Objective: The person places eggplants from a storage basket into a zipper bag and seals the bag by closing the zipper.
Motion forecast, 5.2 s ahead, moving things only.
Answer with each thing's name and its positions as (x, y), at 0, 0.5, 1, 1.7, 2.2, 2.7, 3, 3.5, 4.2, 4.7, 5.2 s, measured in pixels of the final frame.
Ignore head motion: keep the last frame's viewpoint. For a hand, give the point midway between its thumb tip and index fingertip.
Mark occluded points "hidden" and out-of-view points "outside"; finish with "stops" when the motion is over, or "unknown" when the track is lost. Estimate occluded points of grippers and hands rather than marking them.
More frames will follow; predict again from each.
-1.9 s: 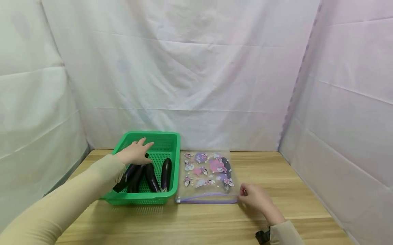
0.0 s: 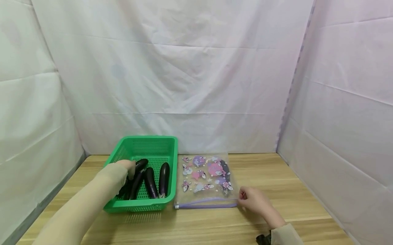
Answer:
dark purple eggplant: (133, 171) (134, 171) (135, 169) (135, 167) (135, 167) (136, 166) (136, 166) (138, 166) (140, 164) stops
left hand: (132, 171) (132, 170) (134, 166) (136, 165) (137, 163) (138, 164) (138, 164) (141, 163) (142, 162) stops

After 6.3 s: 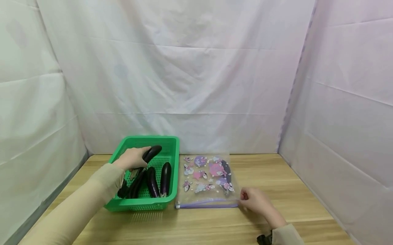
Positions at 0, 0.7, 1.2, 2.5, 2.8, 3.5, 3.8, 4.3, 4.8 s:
dark purple eggplant: (146, 159) (147, 158) (149, 157) (153, 159) (154, 159) (158, 159) (160, 160) (164, 161) (168, 162)
left hand: (148, 156) (150, 156) (151, 155) (156, 156) (157, 156) (161, 157) (163, 158) (168, 160) (171, 160)

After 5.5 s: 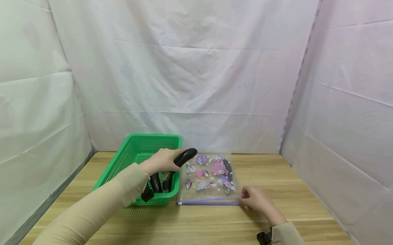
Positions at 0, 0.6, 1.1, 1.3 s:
dark purple eggplant: (179, 162) (188, 165) (195, 168) (199, 171)
left hand: (183, 160) (192, 163) (200, 167) (204, 170)

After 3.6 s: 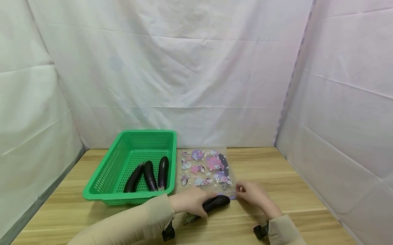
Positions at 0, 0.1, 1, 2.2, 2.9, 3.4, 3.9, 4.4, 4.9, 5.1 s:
dark purple eggplant: (209, 206) (209, 205) (204, 201) (207, 198) (210, 198) (211, 197) stops
left hand: (213, 209) (213, 208) (209, 203) (211, 195) (216, 196) (217, 193) (218, 196) (219, 205) (220, 203) (222, 200)

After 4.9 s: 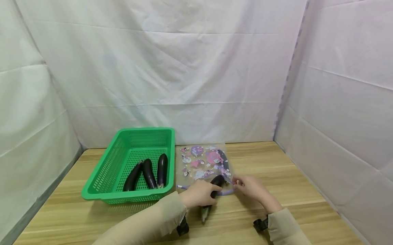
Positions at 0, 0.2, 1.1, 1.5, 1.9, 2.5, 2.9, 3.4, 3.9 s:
dark purple eggplant: (211, 194) (213, 194) (216, 190) (217, 188) (217, 188) (217, 182) (217, 179) (217, 176) (216, 170)
left hand: (219, 198) (221, 195) (224, 200) (221, 213) (220, 214) (221, 196) (223, 194) (224, 187) (224, 182)

